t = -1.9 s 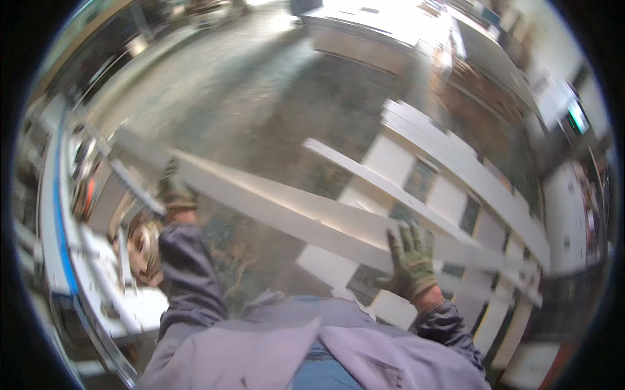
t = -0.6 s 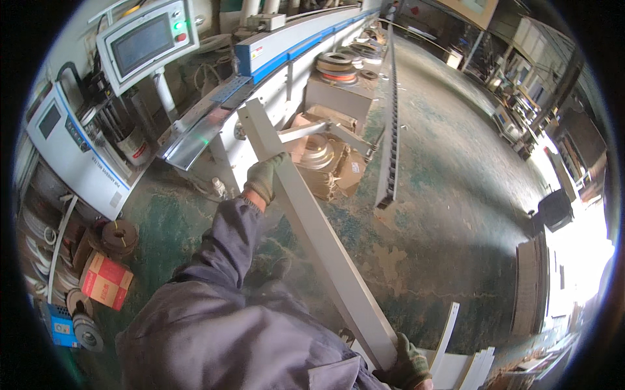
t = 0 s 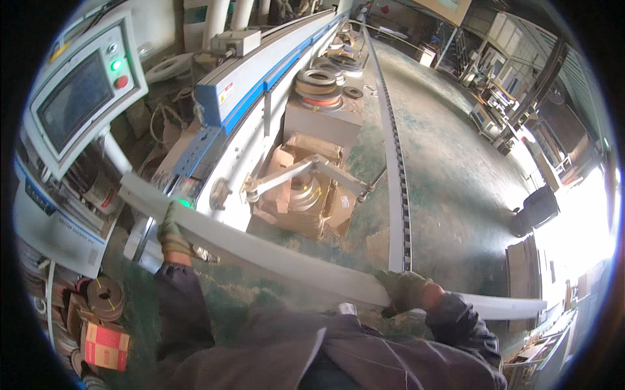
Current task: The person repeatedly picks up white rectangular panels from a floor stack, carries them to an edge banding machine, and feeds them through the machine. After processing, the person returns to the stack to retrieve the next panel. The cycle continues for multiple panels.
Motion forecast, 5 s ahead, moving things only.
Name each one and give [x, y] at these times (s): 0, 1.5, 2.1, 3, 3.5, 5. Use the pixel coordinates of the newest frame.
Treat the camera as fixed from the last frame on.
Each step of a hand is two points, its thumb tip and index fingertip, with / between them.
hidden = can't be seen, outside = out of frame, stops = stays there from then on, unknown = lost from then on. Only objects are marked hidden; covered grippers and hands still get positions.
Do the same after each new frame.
pair of long white panels: [317, 275] [283, 227] [288, 226] [262, 216] [251, 212] [254, 201]
left hand: [172, 201]/[176, 208] [240, 202]/[216, 193] [256, 203]/[226, 194] [236, 205]/[231, 209] [233, 207]/[238, 207] [240, 196]/[242, 194]
right hand: [384, 314]/[375, 277] [341, 245]/[324, 230] [335, 225]/[337, 225] [315, 220]/[314, 218] [315, 222]/[320, 219] [318, 207]/[327, 210]

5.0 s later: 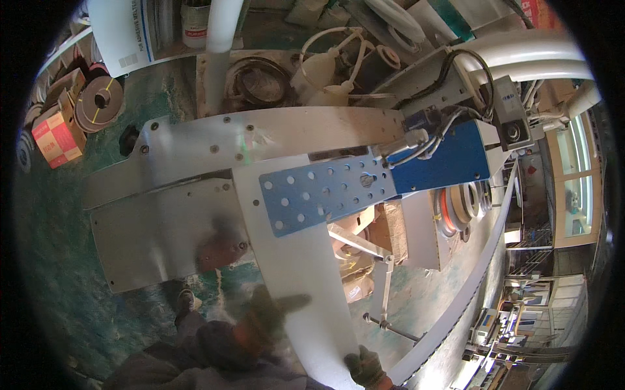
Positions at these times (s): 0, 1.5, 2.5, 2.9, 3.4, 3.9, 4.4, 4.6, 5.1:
pair of long white panels: [309, 283] [319, 292] [339, 295] [355, 278] [394, 262] [431, 273] [472, 304] stops
left hand: [307, 299]/[310, 289] [331, 296]/[331, 284] [373, 263]/[372, 257] [400, 243]/[397, 238] [420, 211]/[420, 209] [433, 196]/[432, 193] [383, 274]/[380, 277] [289, 300]/[285, 301] [255, 376]/[257, 369]
right hand: [347, 355]/[347, 352] [362, 346]/[362, 343] [386, 326]/[387, 321] [407, 297]/[405, 297] [435, 265]/[427, 269] [463, 248]/[463, 248] [362, 360]/[367, 355] [325, 378]/[331, 374] outside

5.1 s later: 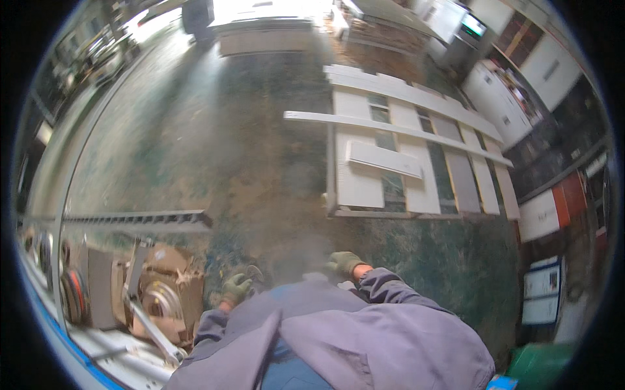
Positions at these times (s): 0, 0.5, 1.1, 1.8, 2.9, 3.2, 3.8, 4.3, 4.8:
pair of long white drilled strips: [415, 134] [415, 134] [415, 134] [396, 144] [401, 126] [388, 123] [374, 128] [371, 127] [372, 149]
left hand: [249, 280]/[247, 279] [304, 236]/[300, 230] [308, 186]/[303, 181] [287, 133]/[282, 135] [332, 102]/[330, 108] [298, 116]/[298, 118] [268, 114]/[269, 117] [267, 114]/[269, 117] [273, 125]/[278, 127]
right hand: [329, 267]/[331, 265] [362, 310]/[362, 313] [371, 261]/[369, 265] [360, 171]/[362, 176] [354, 149]/[356, 153] [351, 133]/[358, 124] [365, 133]/[363, 118] [365, 128]/[354, 113] [362, 130]/[356, 113]

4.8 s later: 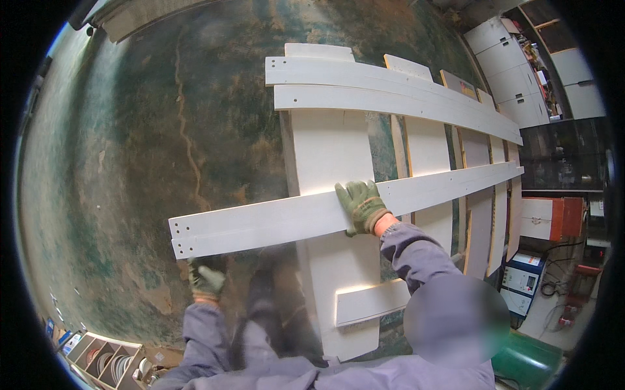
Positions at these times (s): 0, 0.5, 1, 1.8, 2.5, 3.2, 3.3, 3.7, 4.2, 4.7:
pair of long white drilled strips: [361, 205] [367, 229] [395, 292] [262, 384] outside outside outside outside outside outside
left hand: [191, 251]/[200, 239] [149, 255]/[152, 245] [124, 316]/[114, 305] outside outside outside outside outside outside outside
right hand: [351, 231]/[340, 186] [306, 264]/[293, 214] [280, 320]/[257, 304] [323, 389]/outside outside outside outside outside outside outside

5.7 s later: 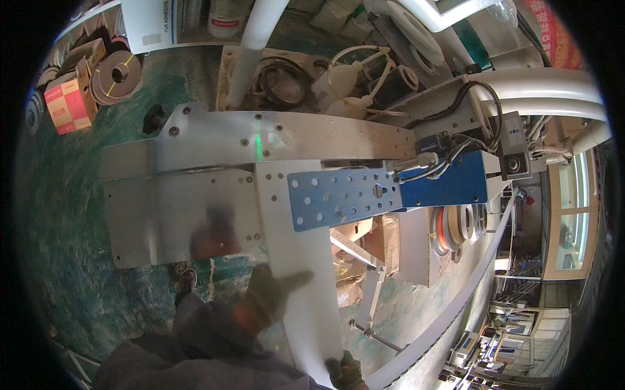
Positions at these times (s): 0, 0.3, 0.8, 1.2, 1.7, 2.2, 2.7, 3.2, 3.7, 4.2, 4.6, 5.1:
pair of long white drilled strips: [305, 278] [305, 279] [306, 284] [312, 285] [315, 283] [325, 290] [325, 283] [346, 290] [393, 283] [425, 313] [444, 329] [444, 329]
left hand: [312, 276]/[309, 272] [312, 278]/[309, 271] [327, 275]/[323, 267] [338, 273]/[333, 264] [342, 268]/[338, 258] [349, 269]/[341, 260] [357, 265]/[350, 261] [381, 247]/[376, 245] [406, 218]/[403, 218] [425, 208]/[417, 205] [396, 281]/[391, 283] [224, 347]/[225, 348]
right hand: [326, 359]/[334, 354] [329, 358]/[335, 354] [333, 356]/[339, 351] [339, 350]/[345, 347] [345, 349]/[349, 347] [351, 350]/[354, 348] [354, 346]/[358, 341] [372, 328]/[373, 322] [408, 294]/[405, 292] [370, 355]/[375, 353] [280, 389]/[284, 389] outside

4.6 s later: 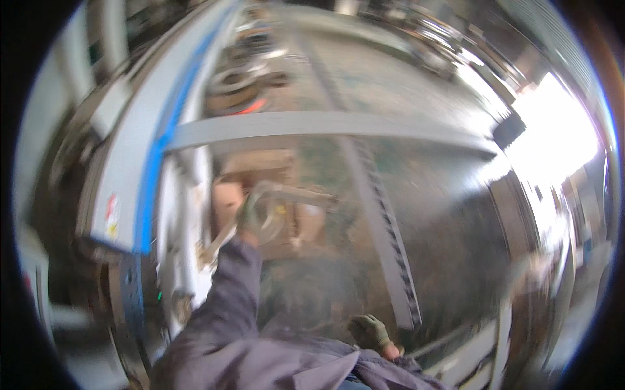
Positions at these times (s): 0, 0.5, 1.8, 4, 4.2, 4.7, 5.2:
pair of long white panels: hidden outside [510, 355] [504, 376] [510, 370] [539, 352] [555, 334]
left hand: [255, 196]/[264, 196] [331, 345]/[334, 343] [499, 296]/[493, 288] [459, 306]/[453, 306] [459, 301]/[452, 300] [460, 264]/[451, 261] [465, 239]/[464, 235]
right hand: [352, 330]/[353, 325] [380, 380]/[380, 375] [425, 380]/[418, 381] [451, 364]/[449, 364] [459, 362]/[468, 359] [468, 361]/[482, 340] [473, 360]/[493, 336]

